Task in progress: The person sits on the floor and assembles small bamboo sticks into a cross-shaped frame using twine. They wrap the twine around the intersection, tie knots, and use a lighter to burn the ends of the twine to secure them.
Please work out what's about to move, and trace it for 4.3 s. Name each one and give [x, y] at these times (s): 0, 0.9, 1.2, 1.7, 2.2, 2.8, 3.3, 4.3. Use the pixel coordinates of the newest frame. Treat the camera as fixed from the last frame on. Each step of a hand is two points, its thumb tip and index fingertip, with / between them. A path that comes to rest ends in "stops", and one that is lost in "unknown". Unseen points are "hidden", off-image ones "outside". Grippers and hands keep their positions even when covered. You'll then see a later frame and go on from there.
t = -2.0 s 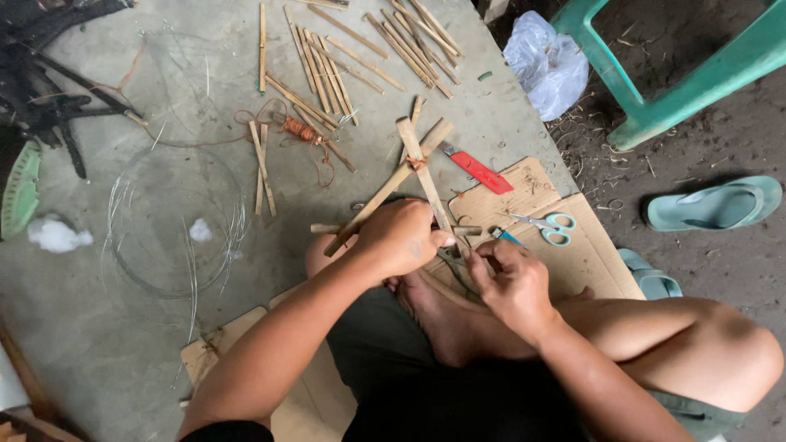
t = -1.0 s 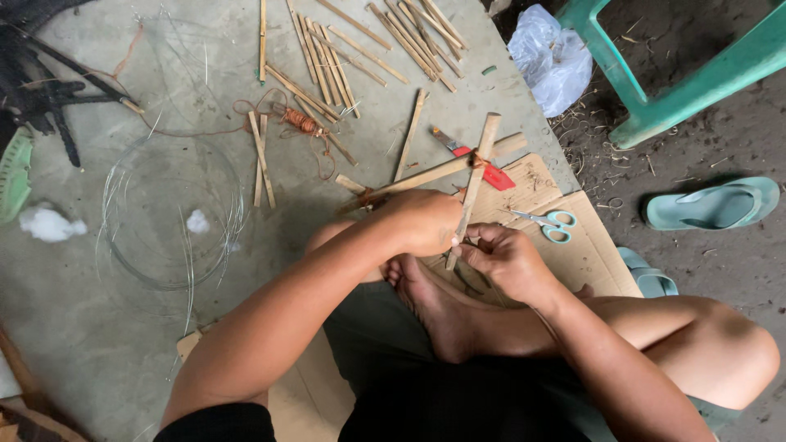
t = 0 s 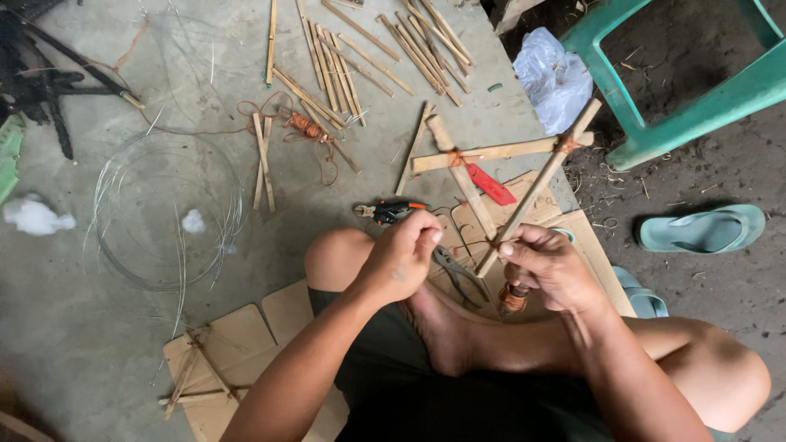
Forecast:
triangular bamboo stick frame: [506, 182] [482, 190] [468, 195] [474, 190] [455, 197] [459, 197] [455, 204] [477, 216]
orange twine wound on a stick: [512, 300] [504, 304] [501, 305] [497, 302] [494, 307] [495, 307] [497, 312] hidden
left hand: [440, 230]/[440, 226] [476, 262]/[475, 244] [463, 247]/[466, 239] [458, 251]/[461, 244] [464, 266]/[458, 254] [460, 269]/[457, 255] [450, 263]/[446, 258] [464, 277]/[457, 278]
right hand: [503, 247]/[496, 246] [493, 254]/[482, 250] [486, 258]/[473, 251] [480, 252]/[470, 244] [472, 259]/[462, 253] [471, 261]/[466, 259] [467, 263]/[458, 259] [491, 256]/[468, 232]

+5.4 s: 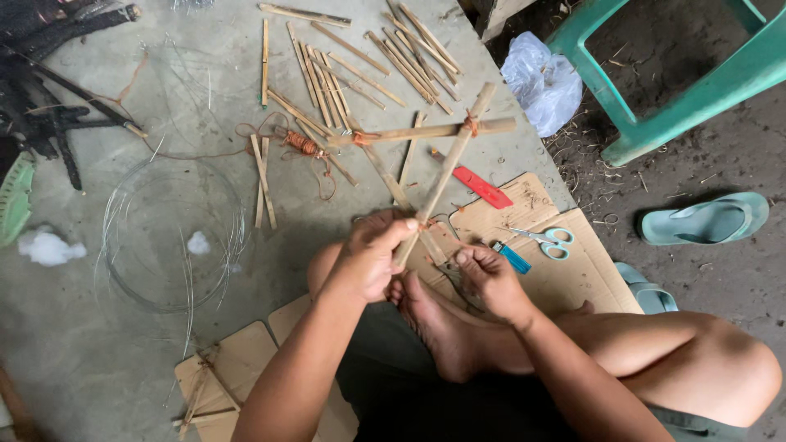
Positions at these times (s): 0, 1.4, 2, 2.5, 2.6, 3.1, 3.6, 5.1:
triangular bamboo stick frame: [420, 163] [491, 240] [489, 255] [467, 260] [458, 253] [428, 234] [480, 257] [464, 226]
left hand: [413, 224]/[414, 234] [436, 292]/[429, 289] [433, 305]/[431, 300] [411, 310]/[417, 306] [404, 307]/[420, 301] [387, 288]/[407, 285] [435, 317]/[430, 312] [447, 279]/[440, 274]
right hand: [462, 262]/[454, 266] [524, 196]/[506, 203] [624, 144]/[608, 153] [687, 140]/[677, 141] [512, 226]/[515, 199] [399, 341]/[380, 297] [454, 294]/[438, 268] [480, 258]/[464, 241]

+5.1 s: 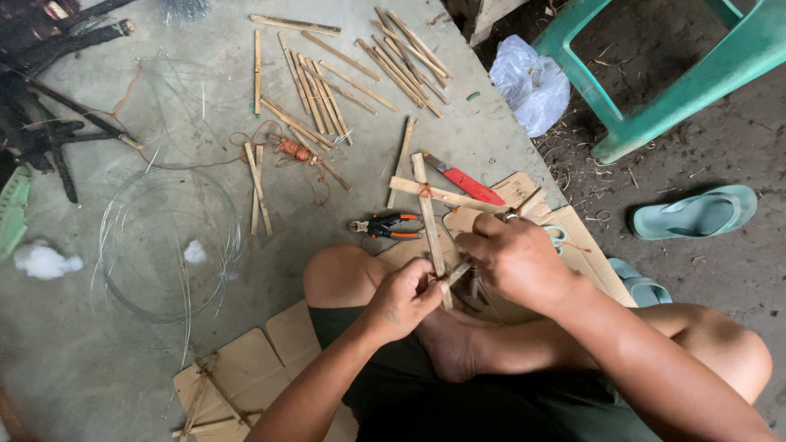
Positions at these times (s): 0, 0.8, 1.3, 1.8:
triangular bamboo stick frame: [459, 230] [447, 217] [412, 216] [464, 233]
left hand: [445, 284]/[438, 279] [449, 281]/[432, 263] [408, 266]/[406, 263] [448, 282]/[448, 281]
right hand: [476, 261]/[459, 244] [439, 249]/[445, 241] [635, 213]/[624, 191] [592, 163]/[585, 136]

